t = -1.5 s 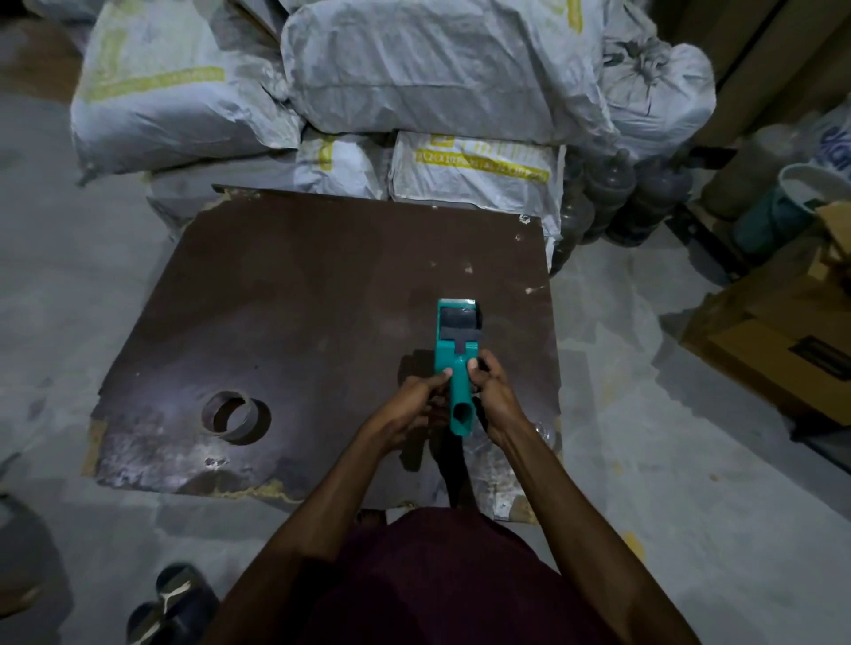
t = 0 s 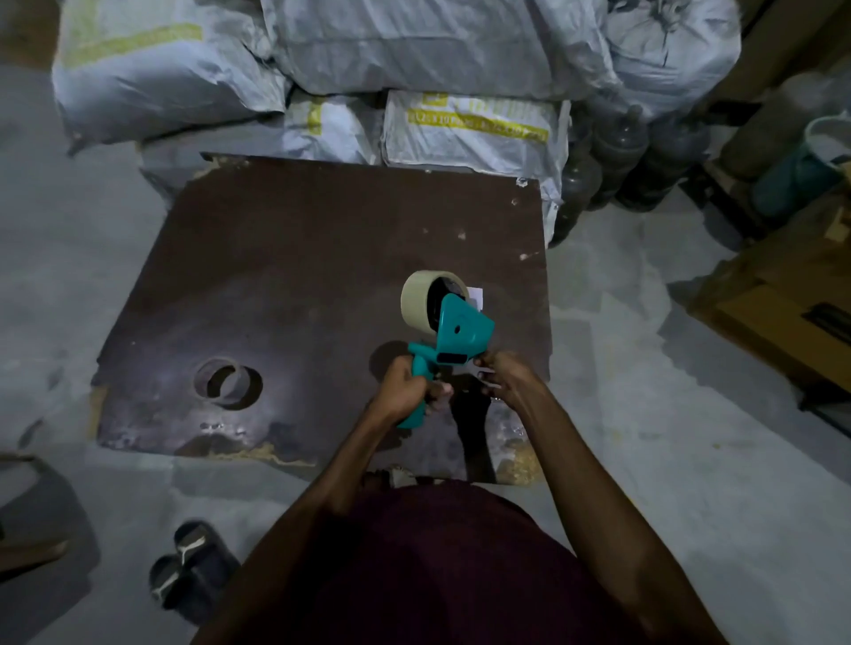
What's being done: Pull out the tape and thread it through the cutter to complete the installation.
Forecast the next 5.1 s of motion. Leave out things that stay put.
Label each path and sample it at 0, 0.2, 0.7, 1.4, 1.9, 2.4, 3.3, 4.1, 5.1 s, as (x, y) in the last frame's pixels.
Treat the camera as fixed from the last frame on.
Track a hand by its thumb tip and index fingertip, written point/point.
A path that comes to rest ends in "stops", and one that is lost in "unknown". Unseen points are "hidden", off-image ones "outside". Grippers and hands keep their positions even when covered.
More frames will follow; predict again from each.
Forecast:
teal tape dispenser with tape roll: (443, 332) (448, 349) (444, 385) (418, 442) (435, 482) (443, 491) (441, 503) (400, 559) (378, 432)
left hand: (444, 389)/(444, 386) (449, 396)/(448, 395) (447, 441)/(439, 433) (416, 512)/(414, 504) (444, 551)/(444, 537) (446, 558)/(445, 545) (441, 577)/(437, 570) (403, 621)/(390, 609) (408, 486)/(380, 472)
right hand: (477, 364)/(474, 361) (486, 378)/(476, 377) (475, 404)/(469, 403) (462, 402)/(473, 414) (458, 436)/(465, 439) (471, 440)/(470, 439) (496, 483)/(464, 441) (492, 490)/(460, 442) (458, 485)/(461, 442)

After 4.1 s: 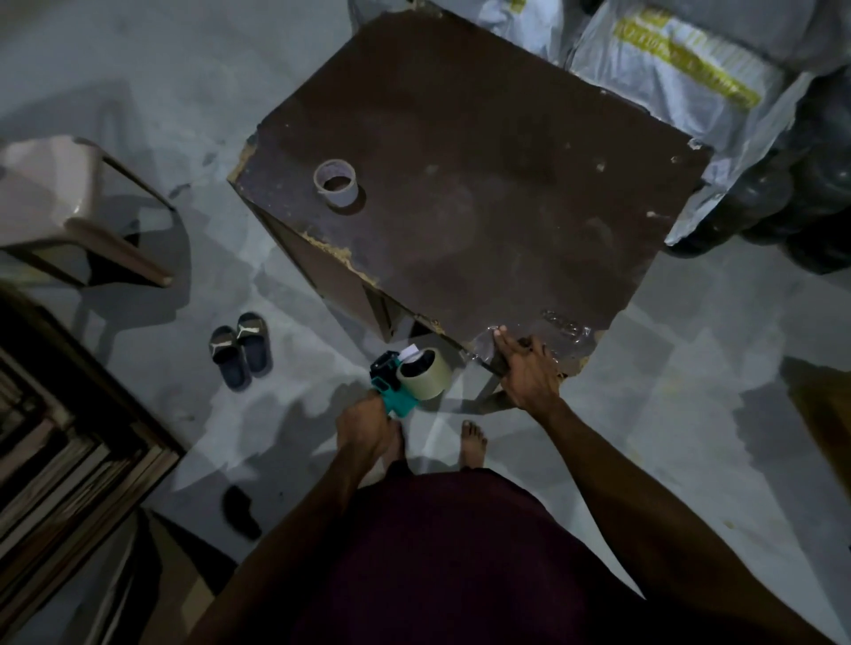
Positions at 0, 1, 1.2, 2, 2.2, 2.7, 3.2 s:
teal tape dispenser with tape roll: (404, 380) (440, 272) (460, 255) (505, 205) (507, 197) (517, 186) (522, 182)
left hand: (385, 420)/(379, 408) (442, 324)/(424, 307) (466, 299)/(446, 286) (488, 245)/(490, 236) (490, 233)/(493, 229) (500, 219)/(501, 221) (502, 227)/(510, 224)
right hand: (503, 381)/(499, 330) (478, 360)/(499, 331) (492, 336)/(496, 328) (495, 259)/(504, 234) (494, 246)/(503, 222) (503, 228)/(509, 208) (506, 222)/(514, 211)

